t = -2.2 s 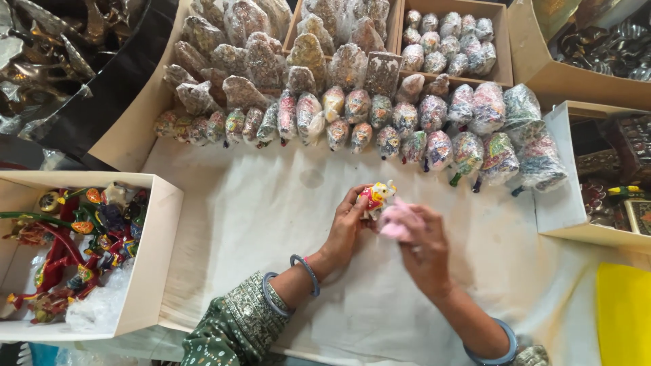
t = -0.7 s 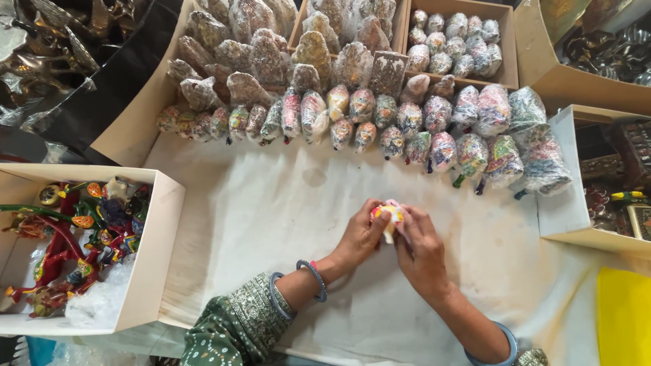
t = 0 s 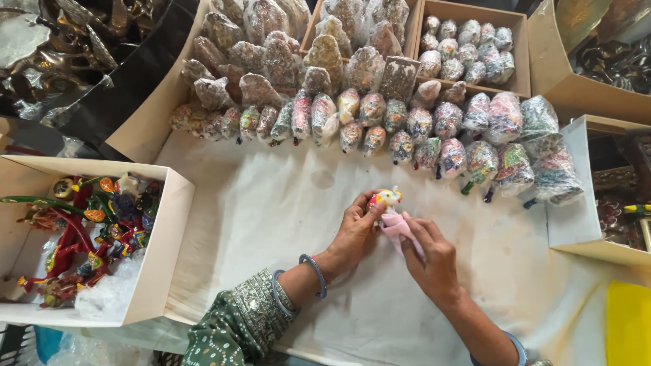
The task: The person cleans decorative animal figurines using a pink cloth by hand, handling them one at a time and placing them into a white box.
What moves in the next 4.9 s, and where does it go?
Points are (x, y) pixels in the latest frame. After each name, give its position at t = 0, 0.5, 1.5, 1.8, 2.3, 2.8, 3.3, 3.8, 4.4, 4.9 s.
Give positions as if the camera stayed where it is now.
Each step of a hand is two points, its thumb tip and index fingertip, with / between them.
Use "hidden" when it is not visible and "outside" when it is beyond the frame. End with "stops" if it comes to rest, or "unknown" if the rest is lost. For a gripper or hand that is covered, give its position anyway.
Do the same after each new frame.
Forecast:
small white painted elephant figurine: (384, 201) (394, 202) (399, 206) (391, 201) (404, 204) (386, 210) (380, 200) (390, 210) (384, 209) (380, 200)
pink cloth: (401, 231) (407, 223) (428, 226) (406, 229) (422, 220) (433, 212) (403, 222) (412, 209) (402, 221) (395, 224)
left hand: (379, 202)/(386, 193) (383, 205)/(390, 197) (391, 212)/(396, 194) (388, 209)/(388, 186) (389, 207)/(399, 186) (374, 199)/(396, 202) (362, 186)/(389, 190) (374, 192)/(390, 200) (371, 189)/(390, 199) (369, 188)/(387, 198)
right hand: (406, 235)/(407, 214) (408, 231)/(402, 216) (409, 229)/(426, 219) (412, 226)/(410, 213) (419, 223)/(420, 207) (430, 215)/(434, 201) (405, 234)/(391, 223) (410, 224)/(407, 205) (405, 227)/(404, 204) (399, 235)/(389, 218)

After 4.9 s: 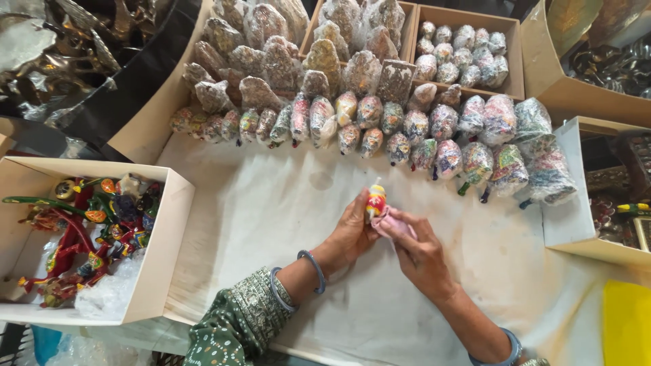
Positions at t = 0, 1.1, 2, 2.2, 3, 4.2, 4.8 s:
small white painted elephant figurine: (376, 200) (388, 213) (388, 210) (387, 209) (393, 219) (379, 206) (378, 205)
pink cloth: (392, 225) (412, 220) (410, 225) (416, 230) (436, 227) (394, 235) (400, 198)
left hand: (365, 189)/(384, 198) (372, 193)/(393, 212) (381, 197)/(394, 217) (369, 190)/(392, 205) (376, 197)/(389, 206) (366, 190)/(379, 188) (368, 193)/(384, 193)
right hand: (396, 235)/(385, 218) (410, 226)/(402, 211) (408, 234)/(400, 212) (416, 233)/(408, 218) (435, 219)/(437, 199) (403, 234)/(402, 217) (411, 213)/(406, 198)

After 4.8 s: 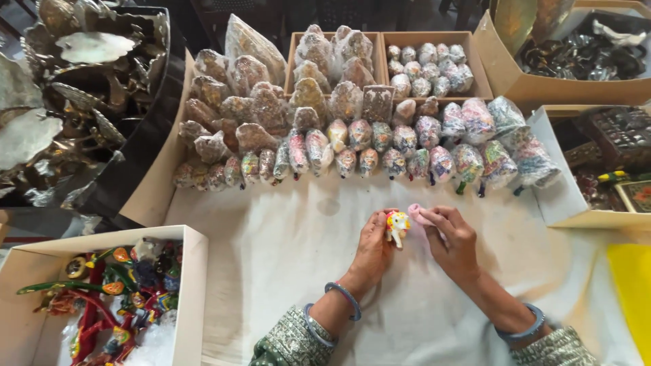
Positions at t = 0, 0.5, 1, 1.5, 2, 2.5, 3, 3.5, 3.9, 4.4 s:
small white painted elephant figurine: (397, 225) (383, 209) (388, 205) (390, 205) (372, 223) (390, 201) (380, 214) stops
pink cloth: (419, 215) (402, 235) (412, 215) (416, 225) (461, 267) stops
clear bubble wrap sheet: hidden hidden hidden hidden hidden hidden outside (311, 276) (346, 249) (353, 253)
crumpled wad of plastic wrap: hidden hidden hidden hidden hidden hidden (161, 285) (135, 250) stops
left hand: (381, 214)/(396, 212) (364, 204)/(381, 197) (378, 206)/(381, 202) (383, 209)/(380, 193) (370, 225)/(369, 191) (211, 326)/(200, 301) outside (284, 282)/(279, 270) (307, 254)/(306, 243) (333, 253)/(334, 242)
right hand: (426, 227)/(420, 213) (407, 243)/(400, 231) (414, 228)/(402, 213) (426, 230)/(416, 223) (422, 255)/(412, 218) (385, 209)/(388, 185) (387, 212)/(393, 187) (329, 274)/(323, 233) (380, 228)/(375, 226) (368, 247)/(368, 228)

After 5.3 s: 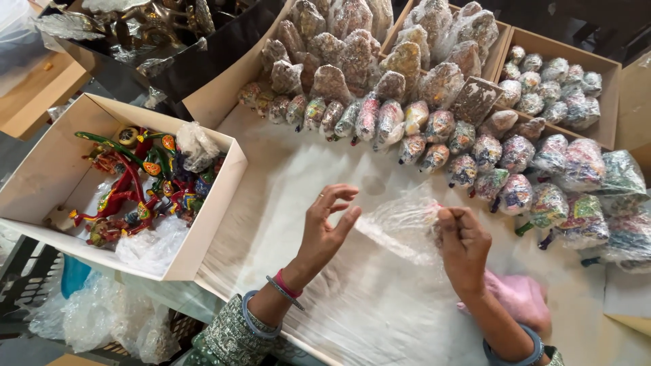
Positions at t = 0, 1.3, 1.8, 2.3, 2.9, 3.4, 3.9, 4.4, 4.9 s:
clear bubble wrap sheet: (403, 226) (382, 235) (412, 224) (438, 213) (440, 221) (441, 212) (443, 201) (442, 218) (443, 198)
left hand: (358, 210)/(360, 197) (360, 208)/(361, 210) (331, 198)/(347, 189) (431, 220)/(422, 168) (399, 217)/(428, 187) (406, 194)/(395, 185) (420, 210)/(425, 212) (423, 249)/(409, 249) (446, 230)/(469, 211)
right hand: (444, 214)/(440, 219) (412, 230)/(419, 231) (468, 219)/(469, 217) (477, 243)/(469, 235) (462, 227)/(467, 210) (477, 222)/(480, 210) (466, 234)/(480, 201) (477, 241)/(477, 204) (467, 238)/(470, 202)

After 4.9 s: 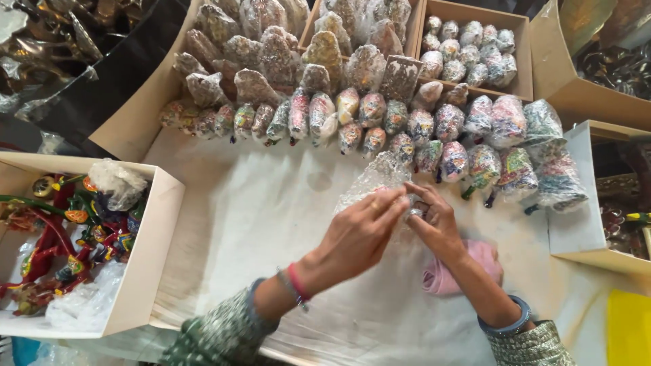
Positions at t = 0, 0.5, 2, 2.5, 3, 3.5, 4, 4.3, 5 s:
small white painted elephant figurine: (381, 199) (381, 199) (394, 197) (416, 198) (401, 212) (383, 204) (376, 206) (381, 207) (375, 199)
clear bubble wrap sheet: (376, 187) (384, 215) (394, 214) (404, 210) (416, 223) (386, 219) (376, 226) (378, 224) (373, 218)
left hand: (382, 219)/(397, 196) (367, 208)/(370, 177) (378, 208)/(384, 178) (361, 198)/(370, 168) (388, 242)/(402, 198) (373, 220)/(378, 191) (372, 219)/(374, 194) (373, 221)/(373, 194) (379, 211)/(378, 190)
right hand: (409, 218)/(404, 184) (397, 226)/(397, 205) (391, 213)/(402, 181) (418, 212)/(419, 180) (431, 205)/(401, 199) (419, 206)/(408, 195) (406, 218)/(402, 211) (394, 218)/(401, 197) (397, 216)/(389, 208)

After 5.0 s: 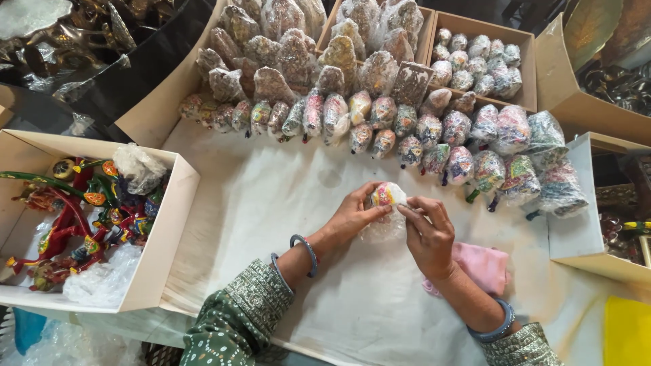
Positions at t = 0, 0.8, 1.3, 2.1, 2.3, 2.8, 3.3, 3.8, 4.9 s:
small white painted elephant figurine: (387, 197) (380, 194) (383, 200) (378, 192) (380, 192) (383, 197) (382, 200) (372, 187) (369, 185)
clear bubble wrap sheet: (384, 215) (378, 213) (382, 217) (379, 212) (379, 215) (383, 222) (381, 226) (377, 214) (370, 197)
left hand: (391, 207)/(390, 189) (384, 192)/(388, 190) (391, 208)/(392, 199) (380, 190)/(388, 188) (382, 192)/(389, 189) (388, 198)/(395, 194) (390, 207)/(394, 200) (376, 189)/(379, 184) (375, 184)/(377, 181)
right hand: (408, 214)/(401, 205) (396, 219)/(390, 203) (406, 211)/(410, 202) (408, 212)/(410, 192) (401, 213)/(403, 197) (403, 209)/(404, 198) (393, 212)/(398, 203) (391, 214)/(393, 203) (381, 239)/(359, 217)

